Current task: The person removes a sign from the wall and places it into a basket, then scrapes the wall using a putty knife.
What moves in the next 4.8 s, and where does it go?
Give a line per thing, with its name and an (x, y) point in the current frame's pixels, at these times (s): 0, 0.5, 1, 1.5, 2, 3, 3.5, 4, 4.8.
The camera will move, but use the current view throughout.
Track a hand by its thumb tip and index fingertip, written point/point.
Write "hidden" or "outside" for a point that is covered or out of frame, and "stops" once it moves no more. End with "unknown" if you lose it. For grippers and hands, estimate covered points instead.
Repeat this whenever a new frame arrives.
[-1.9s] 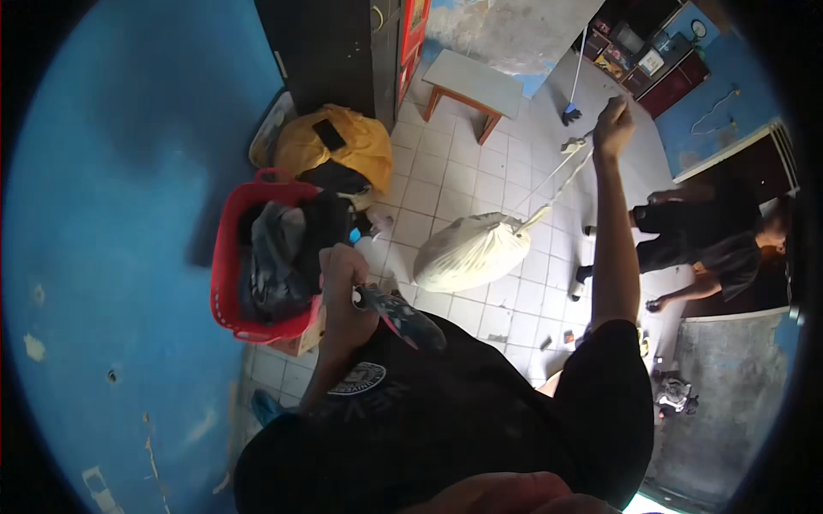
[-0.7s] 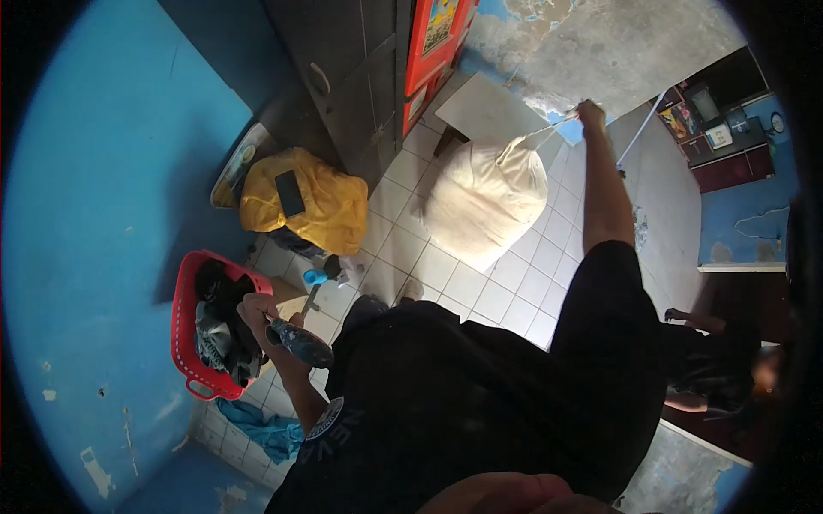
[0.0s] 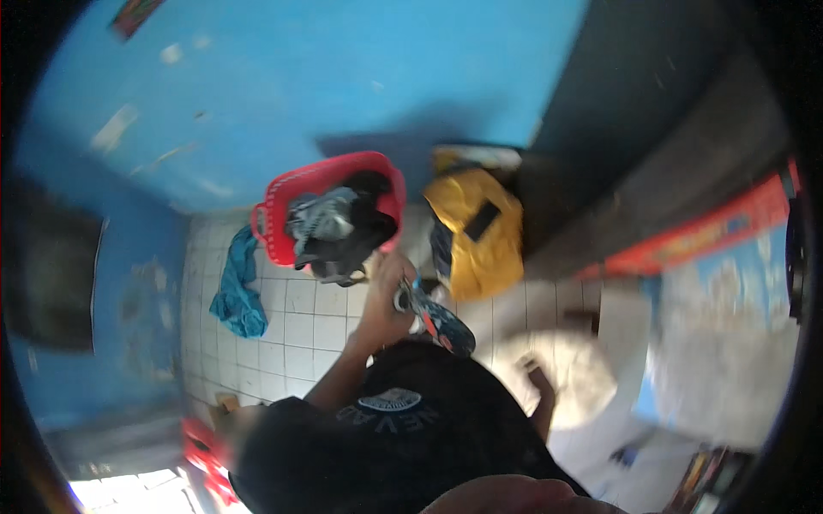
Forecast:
cream drawstring sack: (561, 377) hidden hidden hidden hidden (626, 359) stops
putty knife with black and orange handle: (427, 310) (319, 372) (229, 382) (188, 384) (151, 318) (153, 218) (153, 210) (154, 197) (150, 212)
black Spider-Man name sign: (135, 13) (135, 13) (135, 13) (135, 13) (157, 14) (156, 15) (157, 56) (168, 122) (331, 208)
small gray roll of sandpaper: (401, 299) (305, 384) (227, 393) (190, 394) (150, 328) (147, 225) (148, 214) hidden hidden
left hand: (406, 303)/(410, 281) (318, 381)/(301, 376) (217, 398)/(207, 387) (193, 382)/(185, 383) (154, 313)/(146, 316) (153, 221)/(147, 218) (153, 207)/(152, 208) (162, 193)/(155, 195) (159, 210)/(151, 211)
right hand: (523, 364)/(534, 353) (482, 272)/(479, 268) (226, 240)/(218, 233) (147, 94)/(131, 79) (172, 14)/outside (180, 11)/(139, 14) unknown

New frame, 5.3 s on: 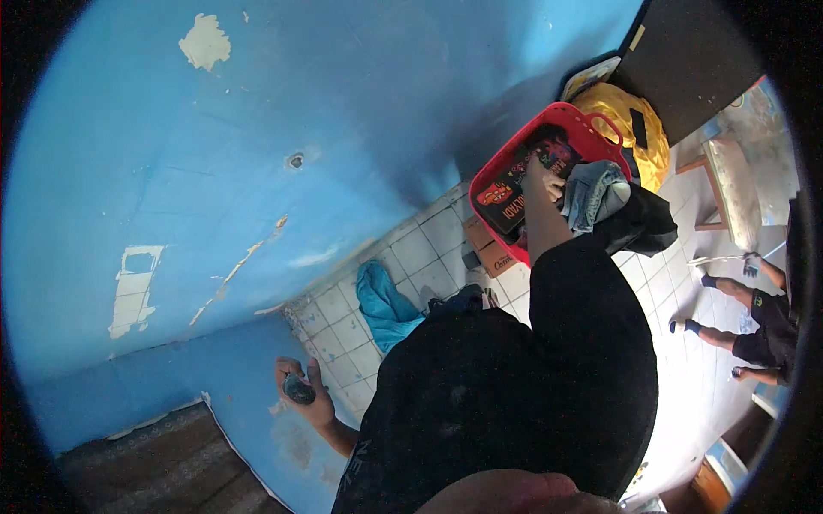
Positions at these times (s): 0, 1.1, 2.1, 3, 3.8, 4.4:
putty knife with black and orange handle: (297, 387) (335, 332) (174, 286) (161, 284) (150, 280) (146, 285)
black Spider-Man name sign: (526, 184) (505, 173) stops
small gray roll of sandpaper: hidden hidden (182, 337) (168, 308) (156, 304) (154, 306)
left hand: (310, 364)/(301, 377) (328, 340)/(317, 327) (184, 336)/(163, 314) (161, 289)/(153, 280) (148, 282)/(142, 276) (148, 293)/(142, 279)
right hand: (533, 154)/(559, 184) (341, 345)/(332, 324) (187, 310)/(183, 284) (178, 300)/(172, 276) (168, 292)/(160, 271) (164, 298)/(153, 277)

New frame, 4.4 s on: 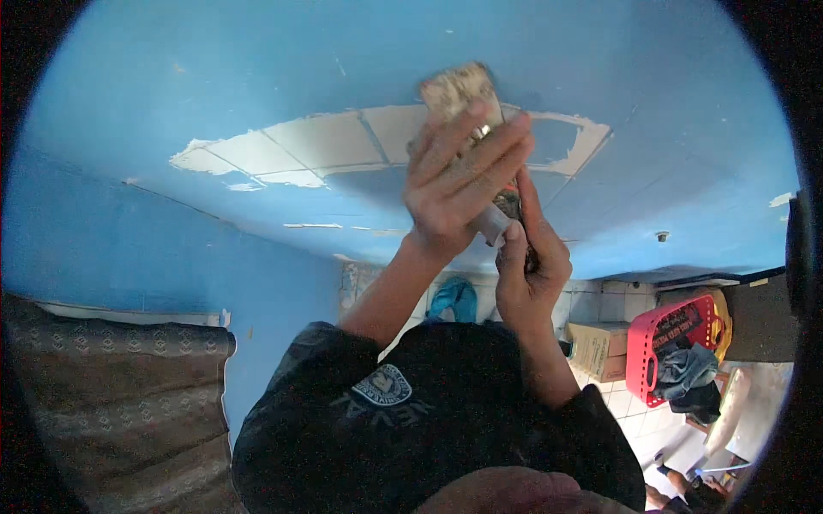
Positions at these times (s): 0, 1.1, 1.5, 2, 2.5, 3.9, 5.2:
putty knife with black and orange handle: (495, 173) (496, 199) (504, 202) (489, 188) (492, 212) hidden hidden
left hand: (518, 201)/(523, 167) (506, 200)/(508, 162) (513, 200)/(517, 165) (501, 180)/(503, 143) (499, 200)/(501, 164) (503, 168)/(498, 147) (467, 173)/(451, 152)
right hand: (507, 228)/(518, 178) (512, 245)/(525, 194) (515, 245)/(527, 194) (506, 234)/(519, 180) (494, 269)/(497, 238) (445, 213)/(436, 188) (387, 276)/(371, 260)

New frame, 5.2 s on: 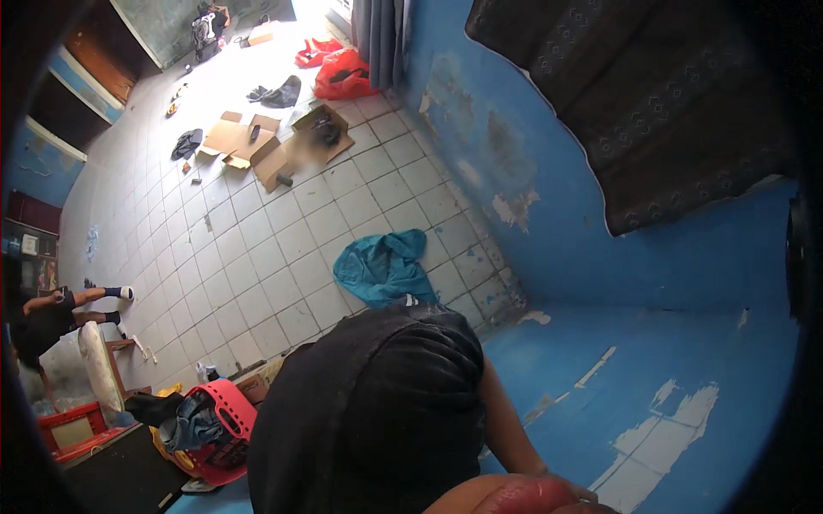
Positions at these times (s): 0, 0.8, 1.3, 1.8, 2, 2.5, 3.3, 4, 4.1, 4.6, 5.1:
small gray roll of sandpaper: hidden (528, 511) outside outside outside outside outside outside outside outside outside
right hand: (566, 440)/(574, 426) (493, 513)/outside (491, 510)/outside outside outside outside outside outside outside outside outside

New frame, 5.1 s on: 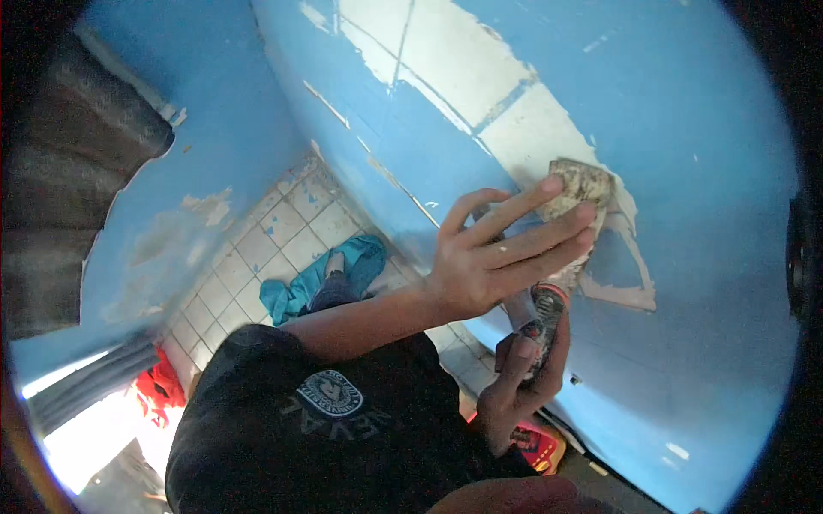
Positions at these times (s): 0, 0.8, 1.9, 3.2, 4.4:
putty knife with black and orange handle: (557, 274) (549, 259) (506, 239) (521, 246) (518, 236)
small gray roll of sandpaper: (519, 308) (515, 295) (453, 257) (533, 207) (529, 191)
left hand: (560, 262)/(583, 233) (549, 256)/(581, 222) (452, 225)/(520, 188) (569, 242)/(557, 272) (574, 223)/(531, 274)
right hand: (533, 335)/(548, 296) (519, 325)/(539, 281) (490, 301)/(510, 256) (415, 227)/(502, 260) (409, 222)/(483, 237)

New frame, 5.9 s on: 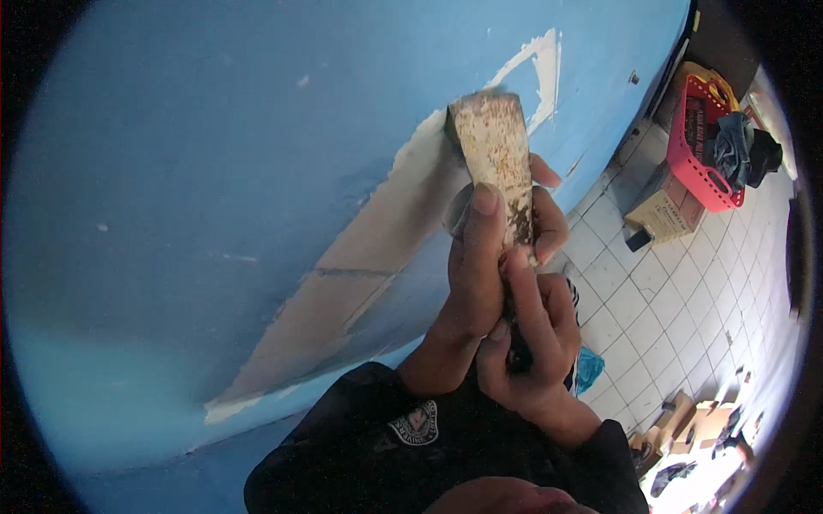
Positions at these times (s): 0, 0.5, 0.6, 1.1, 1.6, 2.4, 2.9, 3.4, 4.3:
putty knife with black and orange handle: (509, 225) (501, 220) (528, 223) (512, 242) (532, 348) (599, 355) (548, 259) (507, 227) (603, 123)
small gray roll of sandpaper: (459, 212) (445, 204) (475, 209) (458, 219) (497, 327) (538, 342) (492, 242) (465, 215) (583, 93)
left hand: (469, 175)/(539, 181) (464, 195)/(542, 187) (466, 194)/(542, 185) (456, 166)/(542, 173) (515, 315)/(536, 308) (568, 350)/(601, 294) (514, 235)/(542, 213) (506, 213)/(536, 182) (613, 100)/(610, 99)
right hand: (496, 327)/(503, 257) (508, 328)/(512, 255) (509, 334)/(513, 267) (511, 324)/(519, 249) (546, 397)/(551, 353) (587, 418)/(623, 349) (532, 365)/(580, 284) (584, 348)/(603, 312) (595, 350)/(605, 351)

